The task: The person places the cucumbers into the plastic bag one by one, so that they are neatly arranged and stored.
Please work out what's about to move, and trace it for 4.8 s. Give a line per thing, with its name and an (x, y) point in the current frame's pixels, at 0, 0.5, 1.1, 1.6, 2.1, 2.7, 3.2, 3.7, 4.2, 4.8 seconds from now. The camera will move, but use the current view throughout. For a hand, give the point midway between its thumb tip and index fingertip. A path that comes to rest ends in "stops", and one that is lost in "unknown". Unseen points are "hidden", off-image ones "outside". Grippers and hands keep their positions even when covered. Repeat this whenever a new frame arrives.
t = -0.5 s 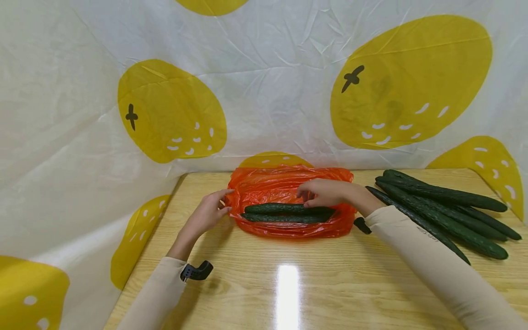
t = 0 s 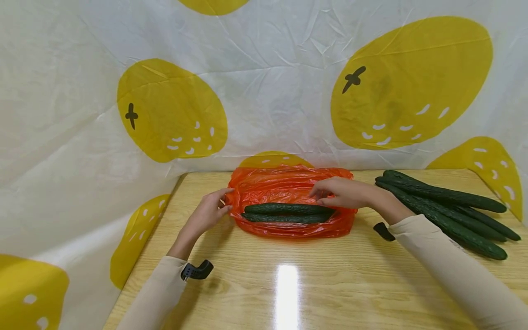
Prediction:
long dark green cucumber: (443, 219) (443, 219) (443, 219) (443, 219) (443, 219) (443, 219) (443, 221) (443, 220) (438, 224) (435, 228)
right hand: (319, 203) (338, 206) (372, 197) (398, 201) (405, 209) (405, 211) (407, 211) (408, 212) (407, 213) (398, 216)

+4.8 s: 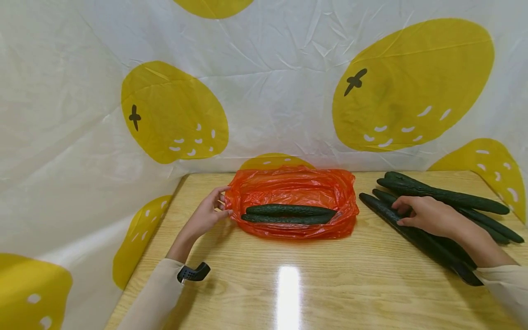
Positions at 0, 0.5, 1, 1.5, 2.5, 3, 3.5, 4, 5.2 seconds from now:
dark green cucumber: (411, 232) (407, 235) (407, 235) (406, 237) (403, 216) (393, 207) (382, 202) (370, 196) (333, 190)
right hand: (400, 218) (398, 225) (396, 228) (396, 232) (395, 210) (383, 204) (372, 200) (361, 193) (331, 188)

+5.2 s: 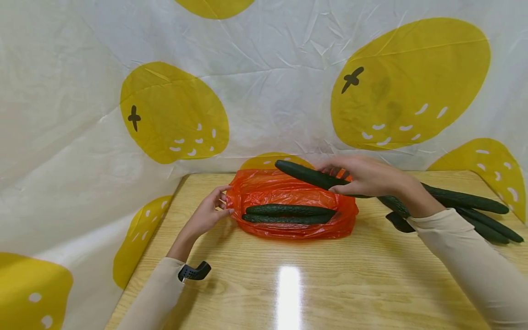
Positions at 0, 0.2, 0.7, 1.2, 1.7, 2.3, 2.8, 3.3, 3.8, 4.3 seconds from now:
dark green cucumber: (332, 183) (325, 182) (312, 181) (302, 185) (298, 187) (294, 189) (292, 193) (291, 195) (291, 196) (293, 200)
right hand: (329, 182) (326, 182) (314, 181) (307, 185) (302, 187) (299, 190) (295, 193) (292, 196) stops

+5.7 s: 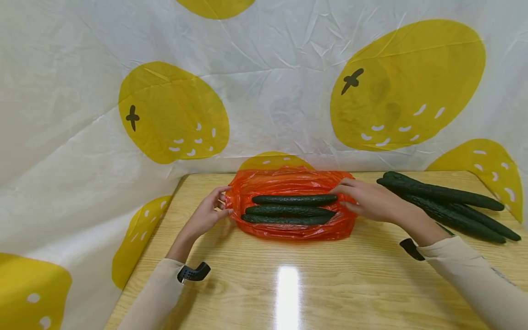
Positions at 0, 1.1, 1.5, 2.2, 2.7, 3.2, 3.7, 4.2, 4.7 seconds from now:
dark green cucumber: (441, 193) (440, 182) (440, 181) (440, 181) (440, 181) (443, 183) (446, 184) (440, 179) (425, 181)
right hand: (343, 203) (406, 182) (420, 176) (427, 172) (438, 177) (440, 179) (444, 179) (434, 176) (418, 176)

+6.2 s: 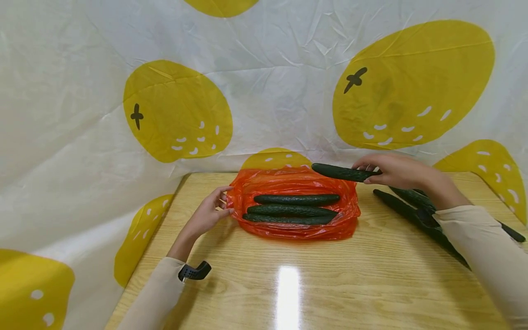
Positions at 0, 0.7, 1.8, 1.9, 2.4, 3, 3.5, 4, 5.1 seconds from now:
dark green cucumber: (368, 177) (332, 172) (295, 177) (295, 178) (296, 186) (295, 189) stops
right hand: (364, 176) (332, 173) (293, 178) (293, 179) (294, 185) (294, 189) (296, 191) (304, 194) (351, 193)

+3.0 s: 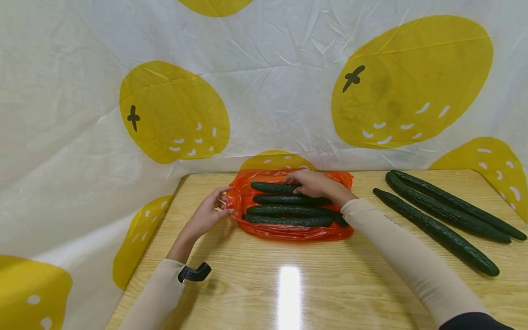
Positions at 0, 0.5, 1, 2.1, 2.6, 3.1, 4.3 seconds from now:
right hand: (293, 189) (295, 191) (304, 194) (351, 192) (370, 191) (387, 199) (414, 211)

